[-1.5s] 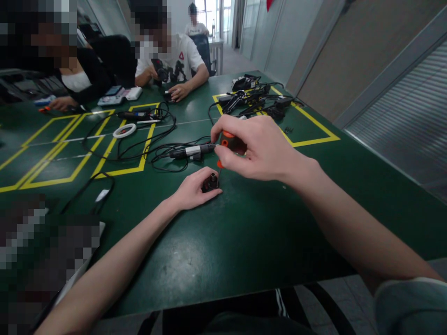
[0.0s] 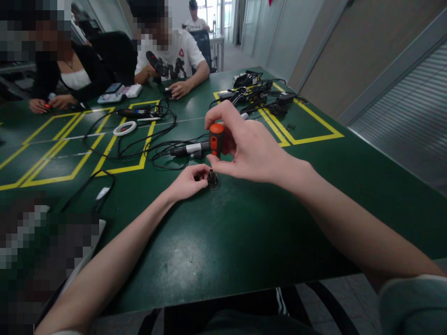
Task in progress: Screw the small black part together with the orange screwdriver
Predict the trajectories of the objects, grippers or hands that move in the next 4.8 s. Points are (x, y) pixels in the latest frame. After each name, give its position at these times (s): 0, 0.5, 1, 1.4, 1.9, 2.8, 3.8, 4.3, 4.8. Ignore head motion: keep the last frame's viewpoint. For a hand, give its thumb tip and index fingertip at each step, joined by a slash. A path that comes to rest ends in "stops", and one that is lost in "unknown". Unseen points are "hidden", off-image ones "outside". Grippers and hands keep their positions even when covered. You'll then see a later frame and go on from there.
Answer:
left hand: (206, 183)/(208, 183) (205, 182)/(211, 180) (206, 182)/(216, 179) (206, 182)/(215, 178) (207, 180)/(216, 178) (219, 190)/(219, 179) (221, 190)/(218, 177) (221, 190)/(218, 181) (221, 192)/(217, 184)
right hand: (213, 157)/(202, 132) (211, 153)/(198, 134) (205, 153)/(197, 138) (208, 152)/(189, 127) (205, 154)/(190, 138) (203, 143)/(192, 133) (215, 120)/(199, 129) (201, 154)/(205, 152) (209, 169)/(217, 159)

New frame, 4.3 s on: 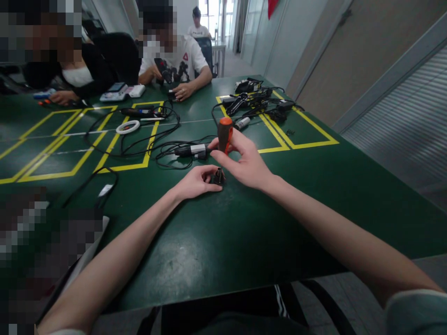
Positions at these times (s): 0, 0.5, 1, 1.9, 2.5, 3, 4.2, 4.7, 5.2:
orange and black screwdriver: (224, 145) (231, 151) (227, 152) (233, 153) (228, 148) (236, 154) (226, 152) (225, 155) (230, 148)
right hand: (210, 153)/(212, 151) (215, 168)/(223, 159) (216, 166)/(221, 172) (214, 169)/(217, 163) (219, 167)/(217, 165) (217, 170)/(226, 170) (217, 168)/(224, 164) (216, 172)/(222, 166) (223, 166)/(223, 167)

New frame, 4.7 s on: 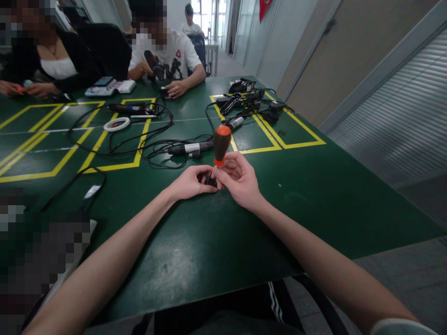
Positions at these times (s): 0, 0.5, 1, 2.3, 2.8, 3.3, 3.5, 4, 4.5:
orange and black screwdriver: (220, 154) (225, 148) (226, 152) (230, 148) (227, 144) (224, 148) (226, 147) (232, 145) (234, 146)
right hand: (211, 171)/(217, 165) (219, 165)/(218, 167) (217, 164)/(217, 167) (233, 153)/(222, 156) (218, 154)/(222, 125) (213, 130)/(217, 128) (217, 129)/(216, 129) (228, 96)/(237, 123) (230, 99)/(241, 121)

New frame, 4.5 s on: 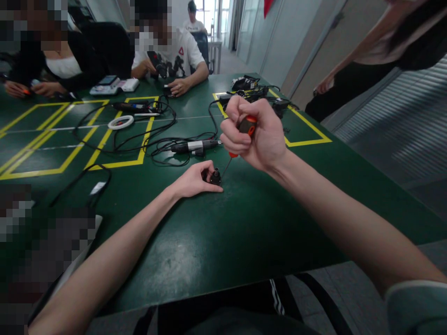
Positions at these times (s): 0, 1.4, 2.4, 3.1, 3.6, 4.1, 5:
orange and black screwdriver: (238, 143) (230, 141) (226, 142) (232, 140) (233, 148) (233, 148) (228, 145)
left hand: (225, 192)/(210, 179) (225, 192)/(210, 179) (223, 189)/(223, 175) (224, 189)/(218, 176) stops
right hand: (234, 94)/(245, 118) (219, 94)/(227, 124) (202, 103)/(220, 125) (216, 90)/(234, 125) (218, 97)/(251, 131) (208, 116)/(250, 135) (190, 131)/(233, 140)

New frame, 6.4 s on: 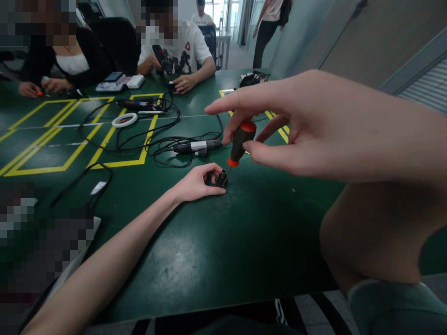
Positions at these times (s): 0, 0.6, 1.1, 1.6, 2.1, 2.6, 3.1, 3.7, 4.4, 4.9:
orange and black screwdriver: (237, 152) (233, 146) (235, 148) (237, 148) (240, 146) (241, 143) (241, 142) (237, 143) (238, 144) (236, 149)
right hand: (240, 145)/(208, 133) (220, 139)/(234, 138) (222, 145)/(229, 145) (229, 151)/(222, 148) (234, 151)/(233, 147) (237, 147)/(234, 140) (231, 144)/(236, 140) (237, 148)/(229, 144) (232, 143)/(224, 147) (209, 130)/(226, 141)

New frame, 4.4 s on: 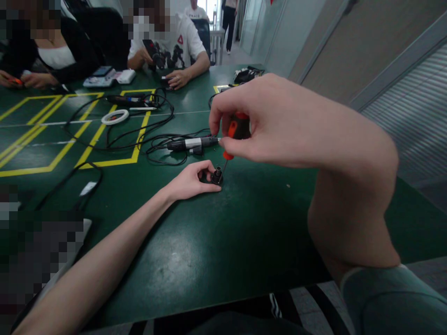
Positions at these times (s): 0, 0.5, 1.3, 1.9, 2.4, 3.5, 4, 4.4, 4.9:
orange and black screwdriver: (233, 140) (230, 145) (235, 141) (228, 146) (223, 145) (224, 147) (224, 146) (224, 151) (223, 158)
right hand: (226, 139)/(218, 143) (202, 126)/(220, 137) (226, 131)/(221, 132) (216, 142)/(200, 147) (206, 135)/(195, 127) (193, 120)/(218, 133) (227, 147)/(219, 137) unknown

